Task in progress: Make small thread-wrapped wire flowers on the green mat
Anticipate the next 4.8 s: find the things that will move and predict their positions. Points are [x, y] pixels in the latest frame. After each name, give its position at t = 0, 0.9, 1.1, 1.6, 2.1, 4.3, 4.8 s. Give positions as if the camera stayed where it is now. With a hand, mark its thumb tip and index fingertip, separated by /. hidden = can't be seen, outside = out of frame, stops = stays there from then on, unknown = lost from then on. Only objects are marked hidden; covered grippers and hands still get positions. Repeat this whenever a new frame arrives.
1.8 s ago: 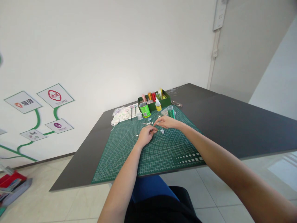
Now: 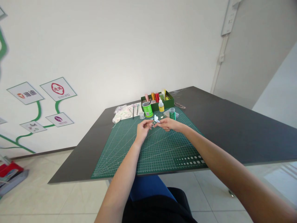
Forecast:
pale blue wire flower on a stem: [155, 121] [142, 114] [140, 114] [131, 112] [124, 112] [106, 116] [104, 118]
green thread spool: [173, 114] [173, 114] [173, 114] [173, 123] [173, 120] [181, 118] [193, 123]
left hand: [153, 124]/[153, 121] [144, 119]/[143, 117] [142, 119]/[141, 116] [135, 116]/[133, 114] [129, 117]/[127, 113] [109, 122]/[109, 118] [107, 123]/[107, 119]
right hand: [156, 125]/[154, 128] [159, 122]/[155, 122] [158, 124]/[156, 123] [160, 115]/[158, 115] [165, 109]/[165, 108] [185, 116]/[186, 121] [194, 111]/[194, 117]

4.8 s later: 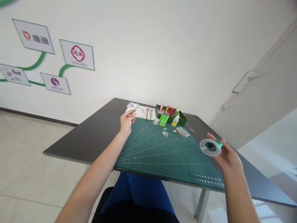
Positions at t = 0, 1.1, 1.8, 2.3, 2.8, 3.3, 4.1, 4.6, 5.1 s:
pale blue wire flower on a stem: [135, 108] [168, 123] [163, 121] [166, 122] [166, 130] [166, 133] [166, 139] [168, 142] [168, 147]
green thread spool: [212, 147] [196, 141] stops
left hand: [136, 114]/[135, 111] [164, 125]/[164, 123] [157, 121]/[158, 121] [161, 123]/[163, 122] [160, 129]/[161, 128] [161, 133]/[161, 133] [161, 136]/[164, 138] [162, 140]/[165, 141] [164, 143]/[166, 146]
right hand: [219, 138]/[216, 142] [186, 128]/[186, 127] [164, 127]/[159, 128] [167, 126]/[163, 127] [167, 137]/[163, 135] [167, 142]/[163, 139] [165, 148]/[161, 147] [168, 149]/[163, 147] [173, 146]/[168, 142]

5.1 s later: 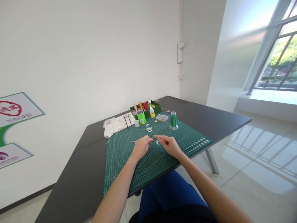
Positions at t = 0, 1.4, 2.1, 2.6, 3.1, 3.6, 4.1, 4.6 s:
pale blue wire flower on a stem: [156, 142] [152, 134] [151, 133] [150, 133] [153, 136] [155, 137] [156, 140] [156, 141]
left hand: [151, 141]/[155, 142] [147, 136]/[148, 135] [147, 136]/[149, 134] [146, 136]/[148, 135] [147, 138]/[151, 137] [148, 140]/[154, 138] stops
right hand: [158, 140]/[154, 138] [157, 142]/[153, 139] [156, 144]/[153, 144] [155, 149]/[152, 150] [155, 147]/[150, 148] [156, 143]/[152, 137] [159, 140]/[154, 133] [160, 139]/[155, 132]

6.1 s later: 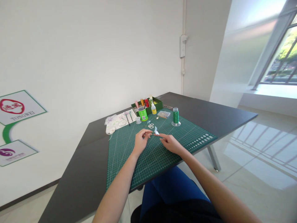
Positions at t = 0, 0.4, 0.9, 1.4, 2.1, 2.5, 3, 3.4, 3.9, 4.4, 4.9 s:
pale blue wire flower on a stem: [155, 132] [156, 131] [155, 131] [150, 127] [153, 132] [155, 134] [157, 138] [158, 138] [158, 135] [156, 132] [154, 130]
left hand: [151, 133]/[152, 133] [151, 133]/[153, 132] [149, 133]/[151, 132] [146, 131]/[146, 129] [148, 133]/[152, 132] [148, 135]/[153, 134] [151, 137]/[156, 137] [153, 136]/[156, 137] [153, 135]/[155, 135] [151, 133]/[153, 133] [150, 132]/[151, 131]
right hand: [161, 140]/[155, 136] [161, 140]/[154, 138] [160, 141]/[154, 139] [158, 141]/[154, 141] [157, 146]/[153, 147] [157, 143]/[152, 138] [162, 136]/[156, 129] [163, 134]/[159, 128] [163, 134]/[158, 129] [161, 136]/[157, 131] [160, 138]/[156, 133]

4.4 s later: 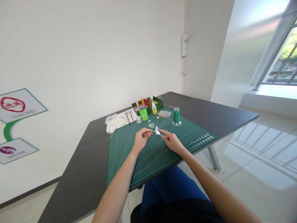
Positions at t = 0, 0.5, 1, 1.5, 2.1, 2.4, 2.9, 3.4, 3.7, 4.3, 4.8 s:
pale blue wire flower on a stem: [157, 131] [155, 129] [153, 128] [152, 128] [148, 126] [147, 125] [147, 126] [142, 124] [141, 123] [145, 125] [152, 129]
left hand: [152, 133]/[153, 132] [150, 132]/[151, 131] [149, 131]/[150, 129] [148, 131]/[150, 130] [146, 130]/[146, 128] [145, 130]/[145, 127] [144, 130]/[144, 128] [141, 128]/[140, 126] [140, 128]/[139, 126] [143, 129]/[143, 127] [150, 132]/[150, 131]
right hand: [161, 136]/[157, 130] [160, 137]/[156, 132] [160, 138]/[155, 134] [159, 138]/[154, 134] [158, 140]/[152, 134] [158, 141]/[152, 135] [158, 142]/[151, 140] [162, 135]/[157, 134] [168, 131]/[164, 130] [165, 129]/[162, 124] [149, 137]/[147, 132]

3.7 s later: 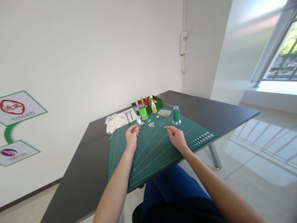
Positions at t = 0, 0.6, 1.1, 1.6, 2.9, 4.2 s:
pale blue wire flower on a stem: [140, 123] [144, 124] [152, 128] stops
left hand: [139, 128]/[138, 125] [143, 128]/[142, 126] [149, 131]/[150, 130] [151, 133]/[151, 131] [150, 132]/[150, 133] [150, 132]/[149, 132]
right hand: [167, 130]/[164, 129] [164, 128]/[161, 123] [149, 137]/[147, 132] [154, 140]/[151, 139] [155, 141]/[151, 136] [155, 141]/[151, 136]

